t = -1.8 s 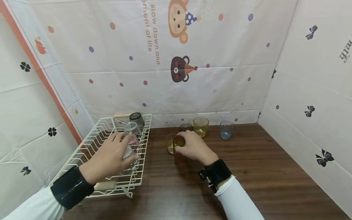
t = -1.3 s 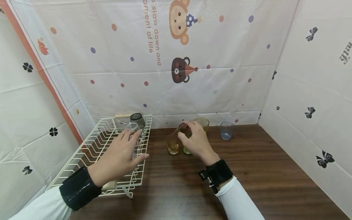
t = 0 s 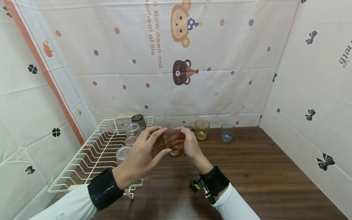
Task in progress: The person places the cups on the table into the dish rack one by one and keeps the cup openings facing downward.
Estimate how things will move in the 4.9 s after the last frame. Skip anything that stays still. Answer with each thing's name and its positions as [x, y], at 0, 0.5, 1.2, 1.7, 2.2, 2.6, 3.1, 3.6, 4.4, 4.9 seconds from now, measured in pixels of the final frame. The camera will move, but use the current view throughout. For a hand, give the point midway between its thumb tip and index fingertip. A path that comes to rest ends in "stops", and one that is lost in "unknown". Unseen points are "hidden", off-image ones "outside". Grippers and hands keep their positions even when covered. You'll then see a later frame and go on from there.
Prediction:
amber brown glass cup: [168, 141] [163, 137] [126, 141] [109, 158] [113, 164] [117, 167] [118, 169] [119, 170] stops
left hand: [169, 142] [160, 137] [127, 139] [119, 154] [123, 159] [126, 164] [126, 168] [126, 164] [126, 166] [127, 167]
right hand: [177, 129] [178, 128] [184, 134] [188, 140] stops

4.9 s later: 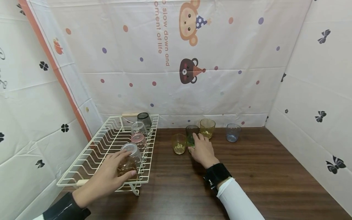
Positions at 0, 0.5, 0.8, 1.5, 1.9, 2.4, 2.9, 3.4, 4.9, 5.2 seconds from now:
green glass cup: [191, 144] [191, 144] [192, 145] [196, 152] [183, 143] [173, 148] [173, 147] [161, 139] [122, 121] [123, 124]
left hand: [133, 164] [136, 164] [136, 164] [141, 157] [159, 154] [171, 149] [170, 149] [157, 140] [121, 117] [120, 122]
right hand: [192, 141] [191, 141] [191, 141] [194, 143] [187, 134] [175, 138] [173, 136] [177, 129] unknown

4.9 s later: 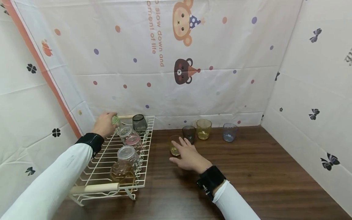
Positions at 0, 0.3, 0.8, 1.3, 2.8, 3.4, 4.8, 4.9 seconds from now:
small pale yellow glass cup: [175, 148] [175, 148] [175, 148] [175, 148] [175, 148] [175, 148] [178, 157] [177, 157]
small clear glass cup: [127, 134] [127, 134] [127, 134] [127, 134] [134, 131] stops
left hand: [116, 119] [114, 124] [113, 128] [113, 123] [134, 130] [137, 130] [125, 134] [125, 135]

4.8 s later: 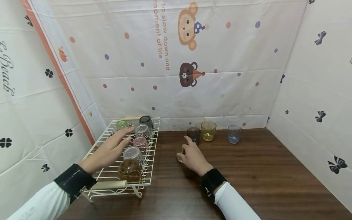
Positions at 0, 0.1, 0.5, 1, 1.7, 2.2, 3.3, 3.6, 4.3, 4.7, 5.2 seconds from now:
small pale yellow glass cup: [181, 155] [181, 155] [185, 137] [189, 130] [184, 133] [177, 141] [136, 130] [121, 129] [114, 135] stops
left hand: [132, 133] [133, 134] [140, 135] [165, 141] [183, 134] [179, 141] [139, 129] [123, 127] [116, 133] [117, 139] [116, 137]
right hand: [180, 158] [181, 157] [189, 140] [201, 132] [195, 133] [181, 137] [183, 132] [182, 136] [190, 135] [190, 138] [190, 139]

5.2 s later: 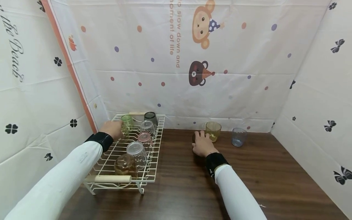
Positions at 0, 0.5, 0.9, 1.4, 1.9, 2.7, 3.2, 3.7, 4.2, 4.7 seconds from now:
amber brown glass cup: [125, 166] [125, 166] [125, 166] [132, 166] [135, 169] stops
smoky gray glass cup: [196, 138] [196, 138] [196, 138] [196, 138] [196, 138] [201, 140] [199, 137] [202, 128] [195, 131] [195, 134]
left hand: [122, 132] [120, 130] [120, 148] [124, 156] [120, 167] [115, 159] [119, 143] [143, 130] [179, 133] [188, 132]
right hand: [195, 138] [196, 139] [196, 139] [195, 138] [195, 138] [198, 138] [199, 130] [201, 124] [194, 128] [191, 132]

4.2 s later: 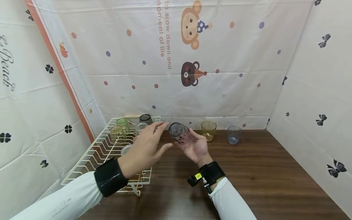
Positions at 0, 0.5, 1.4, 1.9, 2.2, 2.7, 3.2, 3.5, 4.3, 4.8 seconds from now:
smoky gray glass cup: [179, 132] [176, 134] [155, 128] [117, 133] [113, 142] [111, 147] [112, 145] [113, 144] stops
left hand: [171, 134] [179, 133] [155, 124] [117, 127] [116, 137] [113, 144] [111, 140] stops
right hand: [186, 128] [183, 133] [185, 123] [198, 123] [205, 125] [207, 128] [206, 130] stops

